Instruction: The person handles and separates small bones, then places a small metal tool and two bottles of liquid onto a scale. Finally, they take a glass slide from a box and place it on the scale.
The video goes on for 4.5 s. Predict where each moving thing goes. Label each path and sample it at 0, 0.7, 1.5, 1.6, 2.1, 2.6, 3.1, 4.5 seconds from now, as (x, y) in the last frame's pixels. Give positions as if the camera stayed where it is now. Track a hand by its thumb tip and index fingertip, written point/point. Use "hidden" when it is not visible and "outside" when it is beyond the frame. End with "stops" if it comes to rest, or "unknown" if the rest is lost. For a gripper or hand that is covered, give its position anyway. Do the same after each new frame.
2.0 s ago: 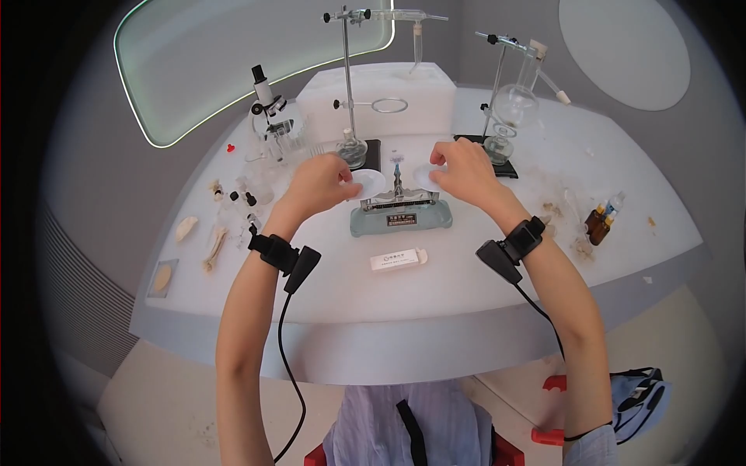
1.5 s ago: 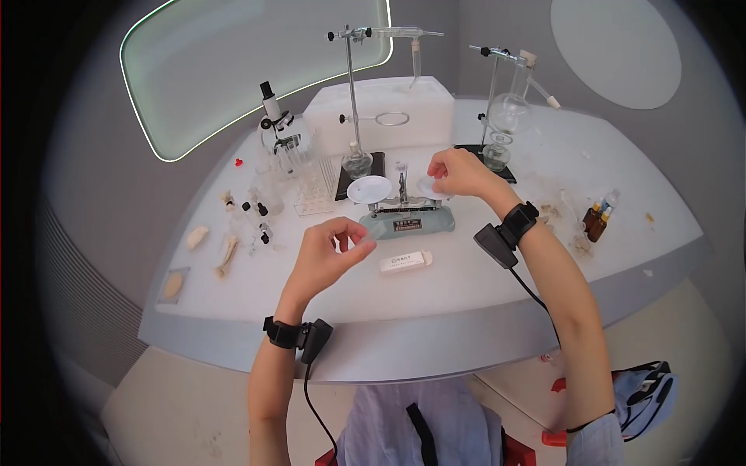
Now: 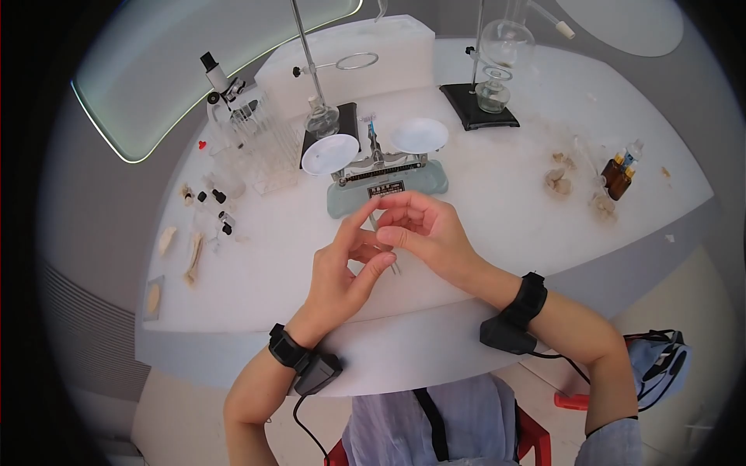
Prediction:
small white cardboard slide box: (388, 240) (388, 240) (388, 240) (388, 240) (384, 244) (376, 242) (368, 234) (371, 223)
stack of glass slides: (384, 241) (383, 234) (383, 228) (387, 224) (406, 194) (412, 185) (407, 190) (403, 203)
left hand: (390, 256)/(376, 199) (387, 252)/(372, 199) (383, 252)/(378, 223) (388, 256)/(380, 222) (376, 261)/(384, 215) (369, 257)/(386, 220) (369, 250)/(378, 221) (358, 249)/(387, 236)
right hand: (384, 232)/(378, 204) (384, 240)/(378, 199) (389, 232)/(378, 201) (390, 228)/(380, 197) (415, 183)/(415, 162) (429, 169)/(429, 152) (426, 173)/(425, 154) (413, 186)/(410, 165)

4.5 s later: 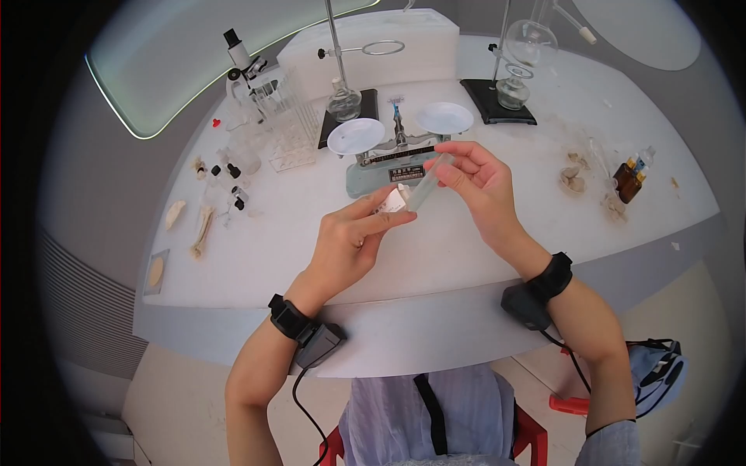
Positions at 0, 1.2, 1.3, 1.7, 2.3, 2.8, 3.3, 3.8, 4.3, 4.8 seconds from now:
stack of glass slides: (428, 183) (422, 208) (426, 201) (427, 187) (430, 185) (427, 181) (426, 181) (412, 195) hidden hidden
right hand: (440, 166)/(437, 147) (438, 178)/(412, 173) (441, 174)/(416, 168) (444, 163)/(426, 155) (446, 159)/(429, 155) (438, 167)/(432, 151) (437, 171)/(434, 151) (421, 195)/(415, 177) (426, 191)/(419, 181) (419, 204)/(415, 194)

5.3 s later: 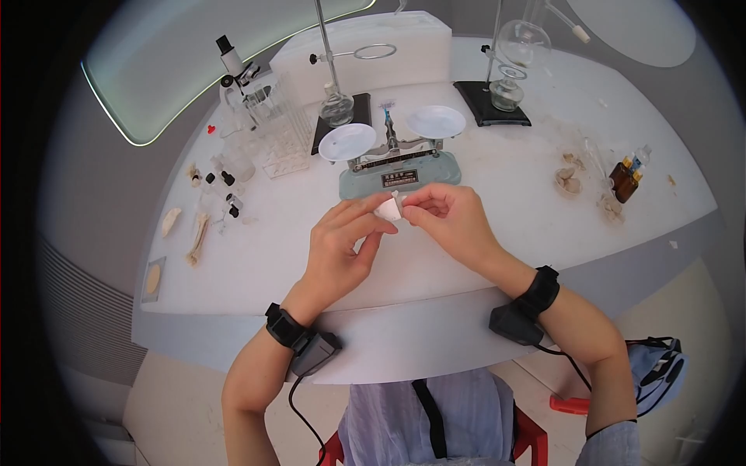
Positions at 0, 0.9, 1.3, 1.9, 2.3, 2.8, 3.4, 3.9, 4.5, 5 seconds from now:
small white cardboard slide box: (387, 211) (376, 216) (375, 222) (375, 222) (374, 224) (377, 227) (374, 226) (376, 231) (371, 228) (374, 223)
left hand: (374, 233)/(388, 230) (378, 229)/(385, 198) (382, 233)/(384, 196) (389, 226)/(379, 192) (391, 233)/(372, 192) (389, 241)/(382, 197) (393, 238)/(381, 195) (396, 241)/(388, 205) (390, 238)/(378, 193) (391, 234)/(382, 203)
right hand: (406, 210)/(405, 204) (406, 210)/(407, 211) (403, 219)/(398, 218) (394, 235)/(389, 202) (393, 235)/(385, 199) (407, 220)/(400, 204) (405, 218)/(399, 211) (402, 221)/(401, 218) (401, 228)/(392, 214) (406, 210)/(406, 207)

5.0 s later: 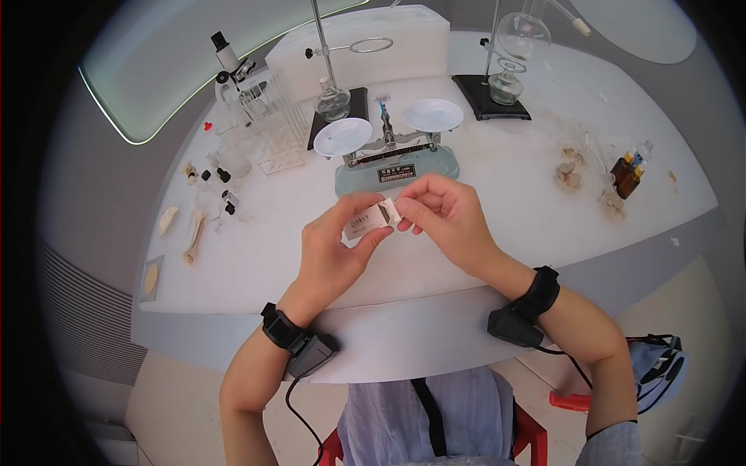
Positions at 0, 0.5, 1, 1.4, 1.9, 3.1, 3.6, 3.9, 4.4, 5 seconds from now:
small white cardboard slide box: (369, 219) (368, 223) (369, 224) (368, 223) (371, 225) hidden (257, 209) (249, 198) (249, 204) (249, 204)
left hand: (387, 230)/(378, 199) (386, 231)/(381, 202) (387, 232)/(382, 204) (387, 232)/(380, 204) (389, 233)/(384, 205) (255, 220)/(241, 218) (252, 226)/(247, 227) (250, 214)/(243, 216) (196, 208)/(194, 223) (212, 227)/(209, 233)
right hand: (402, 206)/(402, 202) (395, 214)/(398, 215) (396, 215)/(398, 216) (396, 214)/(398, 215) (388, 222)/(396, 222) (385, 227)/(385, 221) (386, 232)/(386, 231) stops

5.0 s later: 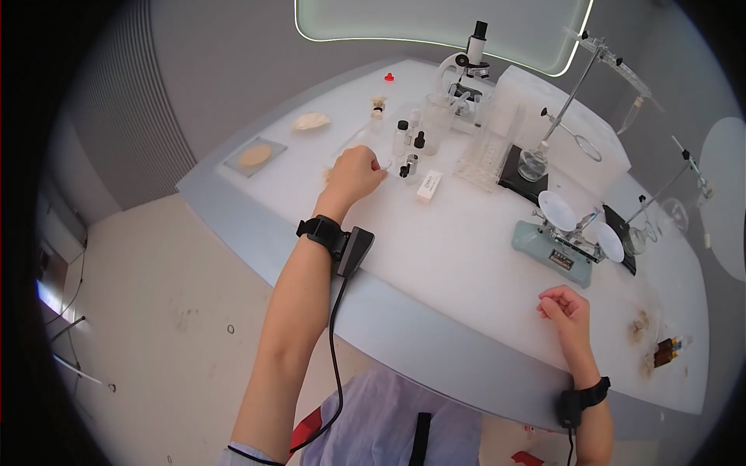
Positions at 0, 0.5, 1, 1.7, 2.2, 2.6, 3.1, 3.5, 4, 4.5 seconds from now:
long pale bone with knobby end: (349, 162) (349, 162) (349, 162) (349, 162) (360, 156) (392, 109) (580, 285) (569, 287) (597, 285) (648, 244)
curved pale bone: hidden hidden hidden hidden hidden hidden hidden (568, 274) (548, 289) (551, 296)
left hand: (381, 172)/(371, 173) (390, 188)/(384, 180) (404, 186)/(394, 179) (353, 163)/(336, 153) (344, 172)/(336, 163) (391, 123)/(393, 130) (582, 292)/(570, 302) (568, 286)/(559, 292) (553, 294)/(545, 296) (550, 301)/(551, 293)
right hand: (544, 299)/(542, 299) (545, 300)/(542, 300) (544, 300)/(542, 300) (544, 301)/(541, 299) (544, 302)/(541, 300) (545, 302)/(542, 298) (584, 300)/(579, 292) (577, 291)/(572, 288) (609, 287)/(605, 280) (654, 256)/(655, 248)

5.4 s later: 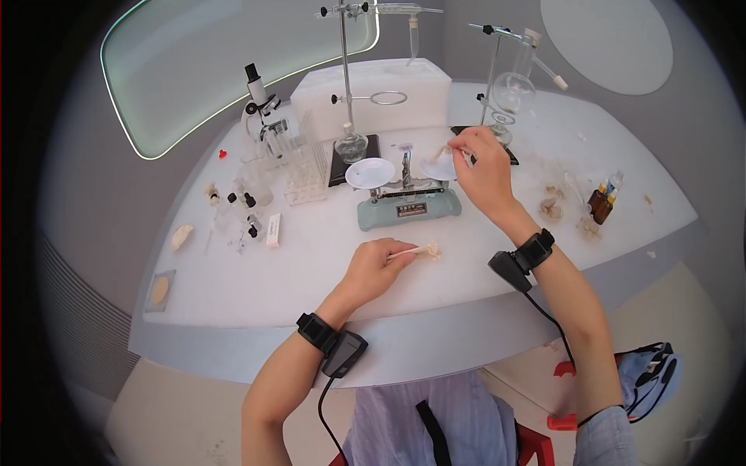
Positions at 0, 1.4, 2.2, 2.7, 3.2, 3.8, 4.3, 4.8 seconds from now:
long pale bone with knobby end: (446, 151) (441, 166) (447, 168) stops
curved pale bone: (415, 250) (412, 247) (407, 237) (406, 235) (402, 241) (405, 156) (361, 171) (366, 173)
left hand: (411, 255)/(411, 248) (408, 250)/(405, 246) (406, 241)/(409, 239) (403, 239)/(406, 235) (408, 244)/(416, 235) stops
right hand: (460, 151)/(456, 145) (456, 165)/(458, 162) (426, 240)/(422, 230) (426, 240)/(422, 229) (429, 235)/(421, 228) (424, 134)/(418, 122) (368, 206)/(360, 195) (431, 232)/(427, 229)

